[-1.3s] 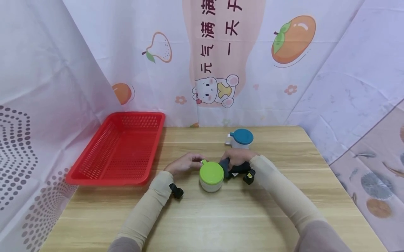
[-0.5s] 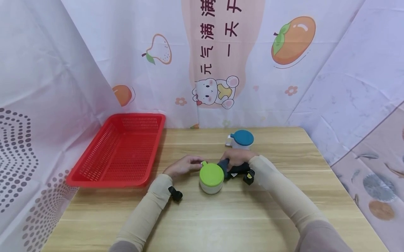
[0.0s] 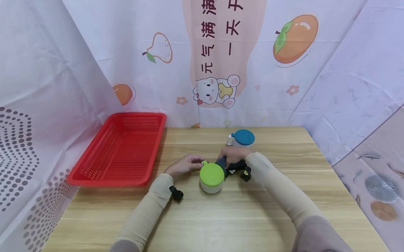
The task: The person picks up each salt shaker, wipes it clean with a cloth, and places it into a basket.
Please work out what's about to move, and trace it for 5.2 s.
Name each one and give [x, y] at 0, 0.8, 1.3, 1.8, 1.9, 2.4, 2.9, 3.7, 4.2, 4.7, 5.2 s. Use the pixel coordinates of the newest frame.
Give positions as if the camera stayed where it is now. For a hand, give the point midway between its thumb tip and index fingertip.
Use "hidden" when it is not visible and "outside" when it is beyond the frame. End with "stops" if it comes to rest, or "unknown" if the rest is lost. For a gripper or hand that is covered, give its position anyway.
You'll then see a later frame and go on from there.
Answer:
salt shaker with green lid: [211, 178] [211, 178] [211, 177] [211, 173] [212, 173] [213, 169] [214, 166] [215, 164] [216, 161] [216, 159] [216, 158]
dark gray cleaning cloth: [229, 166] [223, 163] [227, 165] [235, 169] [236, 169] [241, 174] [243, 177] [243, 180] [240, 181] [232, 186] [222, 188]
right hand: [220, 169] [214, 166] [219, 167] [224, 169] [225, 169] [228, 170] [229, 172] [232, 175] [232, 176] [223, 179] [211, 180]

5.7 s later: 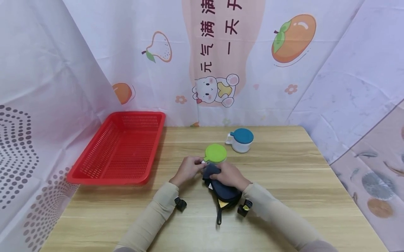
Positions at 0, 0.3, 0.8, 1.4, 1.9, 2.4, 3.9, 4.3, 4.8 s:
dark gray cleaning cloth: [223, 186] [227, 187] [234, 183] [244, 176] [250, 167] [253, 166] [229, 156] stops
right hand: [210, 177] [214, 178] [220, 177] [231, 170] [239, 161] [240, 158] [221, 162] [220, 163] [217, 164]

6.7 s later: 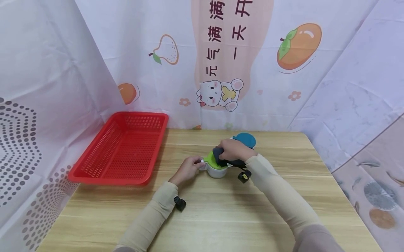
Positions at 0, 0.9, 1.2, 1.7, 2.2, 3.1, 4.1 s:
dark gray cleaning cloth: [229, 159] [233, 160] [229, 158] [221, 159] [221, 162] [222, 161] [235, 164]
right hand: [217, 155] [223, 158] [219, 156] [211, 157] [210, 163] [209, 157] [222, 155]

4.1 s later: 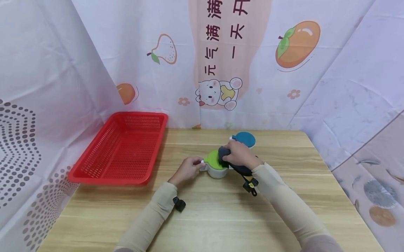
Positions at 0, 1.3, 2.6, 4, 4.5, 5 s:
dark gray cleaning cloth: [235, 163] [238, 166] [240, 172] [228, 170] [221, 167] [220, 163]
right hand: [222, 154] [223, 158] [223, 167] [211, 168] [208, 164] [207, 159]

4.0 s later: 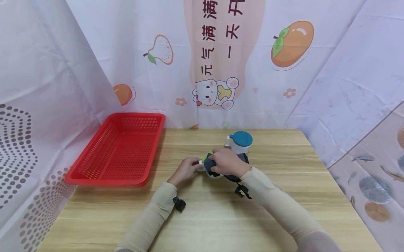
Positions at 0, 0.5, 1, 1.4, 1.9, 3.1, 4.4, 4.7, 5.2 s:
dark gray cleaning cloth: [225, 169] [218, 166] [217, 162] [219, 160] [225, 159] [220, 161] [228, 163] [224, 163] [222, 167]
right hand: [209, 167] [205, 163] [204, 158] [206, 155] [213, 153] [207, 155] [214, 157] [209, 158] [208, 166]

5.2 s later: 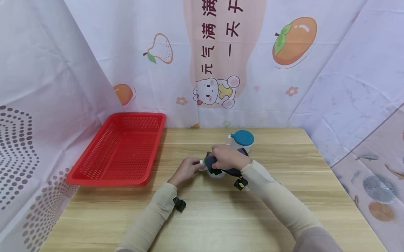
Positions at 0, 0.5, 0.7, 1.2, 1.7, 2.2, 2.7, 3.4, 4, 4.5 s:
dark gray cleaning cloth: [223, 167] [224, 168] [224, 167] [229, 164] [236, 165] [240, 168] [242, 171] [250, 174] [259, 177] [261, 178]
right hand: [209, 166] [209, 162] [209, 161] [213, 155] [221, 155] [224, 157] [228, 159] [237, 165] [244, 168] [248, 172]

